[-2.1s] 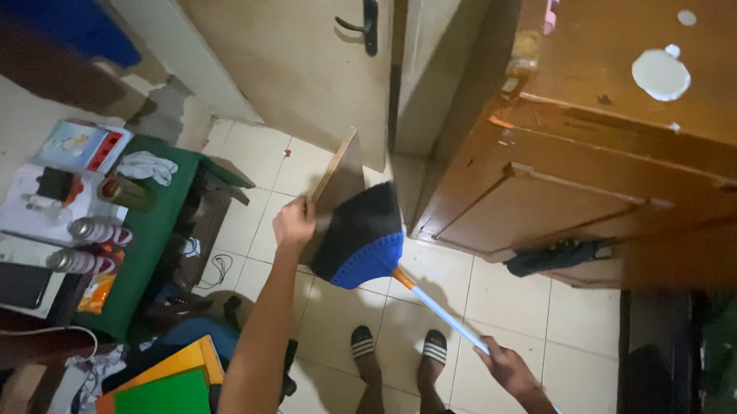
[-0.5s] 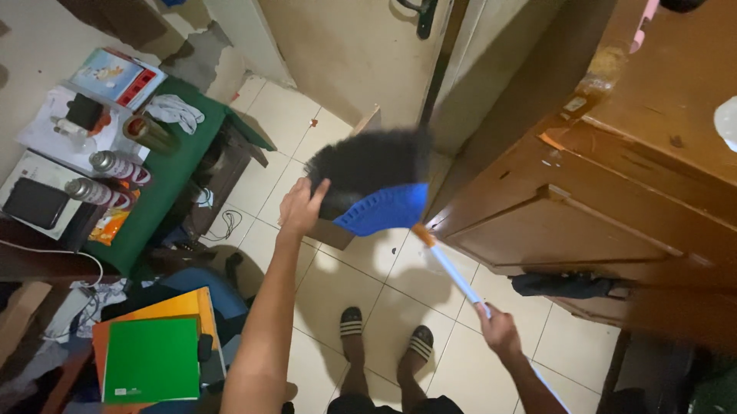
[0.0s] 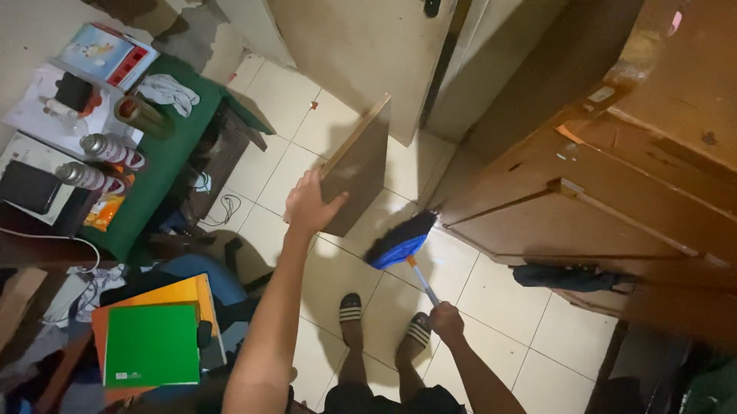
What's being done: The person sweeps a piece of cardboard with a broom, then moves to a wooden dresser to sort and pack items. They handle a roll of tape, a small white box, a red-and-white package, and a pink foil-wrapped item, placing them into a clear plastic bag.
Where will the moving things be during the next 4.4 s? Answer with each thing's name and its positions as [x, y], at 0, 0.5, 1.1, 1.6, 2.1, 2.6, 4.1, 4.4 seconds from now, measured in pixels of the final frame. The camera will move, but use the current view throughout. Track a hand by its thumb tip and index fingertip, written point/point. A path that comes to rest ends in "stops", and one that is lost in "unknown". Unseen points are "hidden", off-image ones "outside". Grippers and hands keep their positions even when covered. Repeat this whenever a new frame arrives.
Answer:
brown rectangular board: [355, 170] [350, 173] [351, 165] [346, 167] [349, 163] [353, 177] [349, 170] [338, 167]
blue broom with black bristles: [408, 255] [445, 206] [399, 243] [407, 187] [393, 236] [394, 237] [363, 211] [387, 177]
left hand: [348, 192]/[322, 167] [339, 178]/[318, 163] [343, 182]/[319, 163] [337, 176]/[316, 158] [337, 179]/[314, 158] [327, 191]/[330, 165] [323, 196]/[323, 182] [308, 184]/[306, 185]
right hand: [437, 308]/[439, 313] [479, 313]/[478, 335] [417, 298]/[424, 317] [425, 296]/[427, 319] [401, 299]/[402, 312] [427, 338]/[425, 328] [396, 276]/[399, 284] [418, 288]/[416, 283]

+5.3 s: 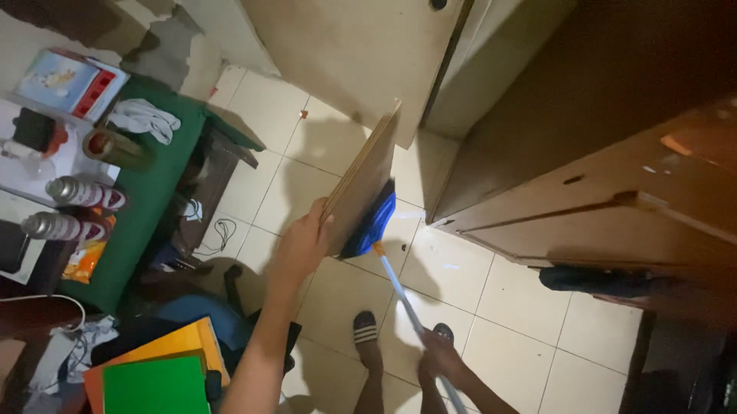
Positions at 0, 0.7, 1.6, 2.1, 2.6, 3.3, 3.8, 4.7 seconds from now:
brown rectangular board: [364, 184] [361, 204] [323, 292] [402, 255] [402, 246] [328, 273] [276, 263] [261, 264]
blue broom with black bristles: [377, 241] [386, 307] [393, 301] [465, 282] [475, 297] [393, 276] [355, 272] [338, 275]
left hand: [329, 219]/[328, 203] [344, 230]/[338, 222] [302, 326]/[277, 304] [445, 284]/[433, 263] [415, 252]/[419, 252] [310, 223]/[288, 248] [220, 246]/[220, 260] [213, 275]/[218, 273]
right hand: [426, 334]/[420, 330] [451, 370]/[448, 372] [463, 357]/[460, 360] [526, 375]/[520, 368] [528, 397]/[519, 387] [461, 372]/[452, 354] [446, 361]/[436, 343] [451, 365]/[445, 346]

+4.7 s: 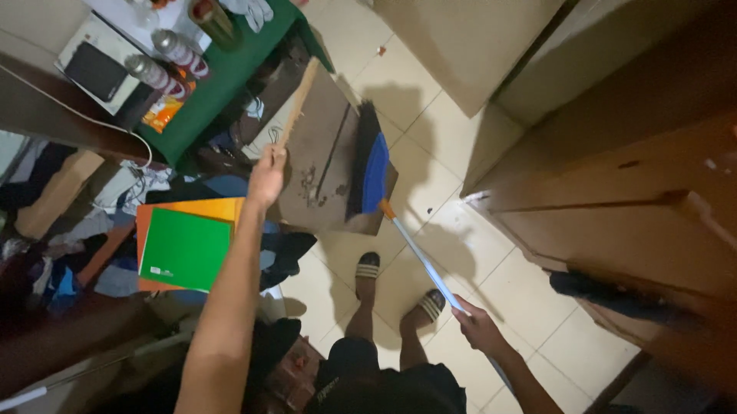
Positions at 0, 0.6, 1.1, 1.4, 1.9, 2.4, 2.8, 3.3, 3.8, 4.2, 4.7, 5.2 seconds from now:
brown rectangular board: [325, 159] [328, 157] [320, 150] [320, 150] [320, 155] [344, 166] [350, 164] [349, 167] [357, 159] [349, 125] [388, 48] [396, 32]
blue broom with black bristles: [381, 200] [389, 221] [379, 217] [384, 218] [389, 200] [388, 214] [384, 216] [419, 217] [463, 223] [461, 163] [493, 124] [546, 53]
left hand: [285, 152]/[288, 154] [310, 178]/[270, 138] [298, 172]/[250, 135] [293, 173]/[251, 134] [271, 157]/[267, 161] [311, 171]/[314, 176] [327, 174]/[315, 177] [320, 180]/[311, 161] [331, 164]/[333, 154] [336, 109]/[338, 97] [406, 30]/[394, 8] [438, 14]/outside
right hand: [455, 310]/[454, 296] [439, 307]/[436, 307] [438, 314]/[433, 298] [442, 314]/[440, 299] [449, 307]/[445, 291] [412, 280]/[418, 274] [426, 307]/[422, 293] [422, 234]/[419, 227] [475, 186]/[468, 196] [497, 135]/[486, 141] [548, 109]/[530, 102] [554, 45]/[549, 40]

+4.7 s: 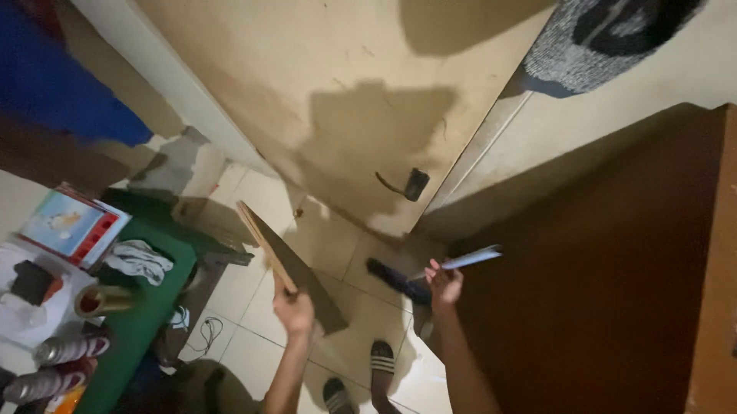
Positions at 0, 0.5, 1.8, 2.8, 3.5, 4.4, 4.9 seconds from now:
brown rectangular board: [294, 274] [295, 260] [342, 183] [390, 208] stops
blue broom with black bristles: [415, 282] [429, 249] [435, 242] [435, 242] [435, 242] [435, 242] hidden
left hand: [299, 292]/[283, 272] [322, 273]/[283, 252] [332, 177]/[336, 174] [460, 321]/[457, 333] outside outside outside
right hand: [454, 268]/[437, 262] [430, 261]/[426, 251] [417, 211]/[434, 206] [487, 353]/[470, 362] outside outside outside

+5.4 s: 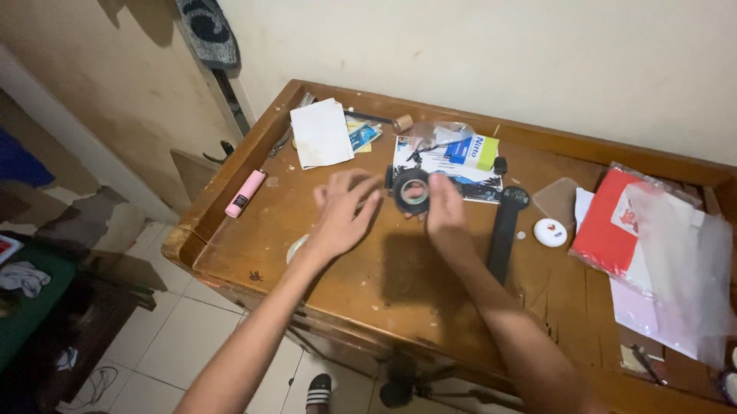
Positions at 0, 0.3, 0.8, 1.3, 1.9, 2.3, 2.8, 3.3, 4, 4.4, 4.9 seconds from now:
black tape roll: [413, 192] [404, 193] [420, 192] [418, 204] [419, 194] [424, 200] [396, 223] [396, 232] [403, 235] stops
folded white paper: [321, 133] [321, 133] [321, 133] [321, 133] [321, 133] [321, 133] [321, 134] [322, 212] [421, 171] [442, 171] [445, 166]
left hand: [377, 199]/[378, 184] [381, 178]/[392, 176] [402, 195]/[407, 167] [410, 210]/[406, 187] [378, 151]/[377, 154] [409, 201]/[412, 178] [323, 155]/[294, 134] [282, 229]/[263, 206] [415, 162]/[369, 137] [372, 137]/[391, 139] [454, 202]/[447, 157]
right hand: [434, 176]/[415, 181] [429, 180]/[404, 181] [442, 173]/[410, 174] [429, 177]/[408, 198] [437, 172]/[416, 199] [427, 167]/[406, 192] [399, 203]/[397, 211] [394, 213]/[404, 212] [431, 180]/[446, 188] [511, 150]/[489, 157] [474, 158]/[464, 167]

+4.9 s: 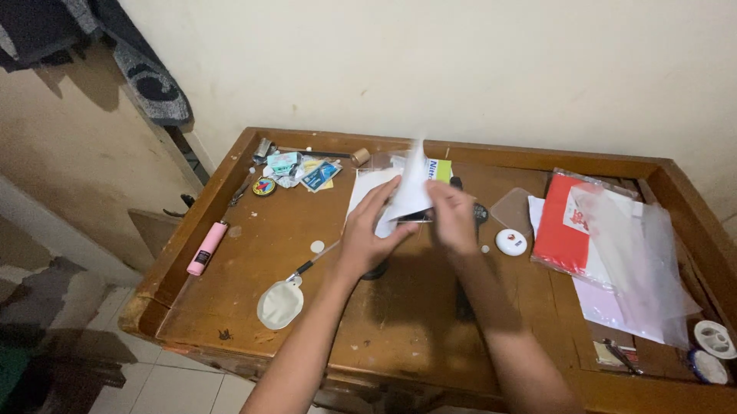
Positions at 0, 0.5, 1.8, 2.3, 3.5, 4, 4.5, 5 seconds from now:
black tape roll: [375, 270] [375, 270] [375, 270] [370, 261] outside outside outside outside
folded white paper: [403, 193] [395, 181] [400, 170] [410, 169] outside outside outside hidden
left hand: [415, 227]/[401, 185] [398, 217]/[393, 218] [370, 198]/[369, 202] [391, 271]/[375, 246] outside outside outside outside
right hand: [428, 182]/[420, 191] [431, 191]/[391, 190] [435, 184]/[438, 173] [448, 178]/[443, 172] outside outside outside outside

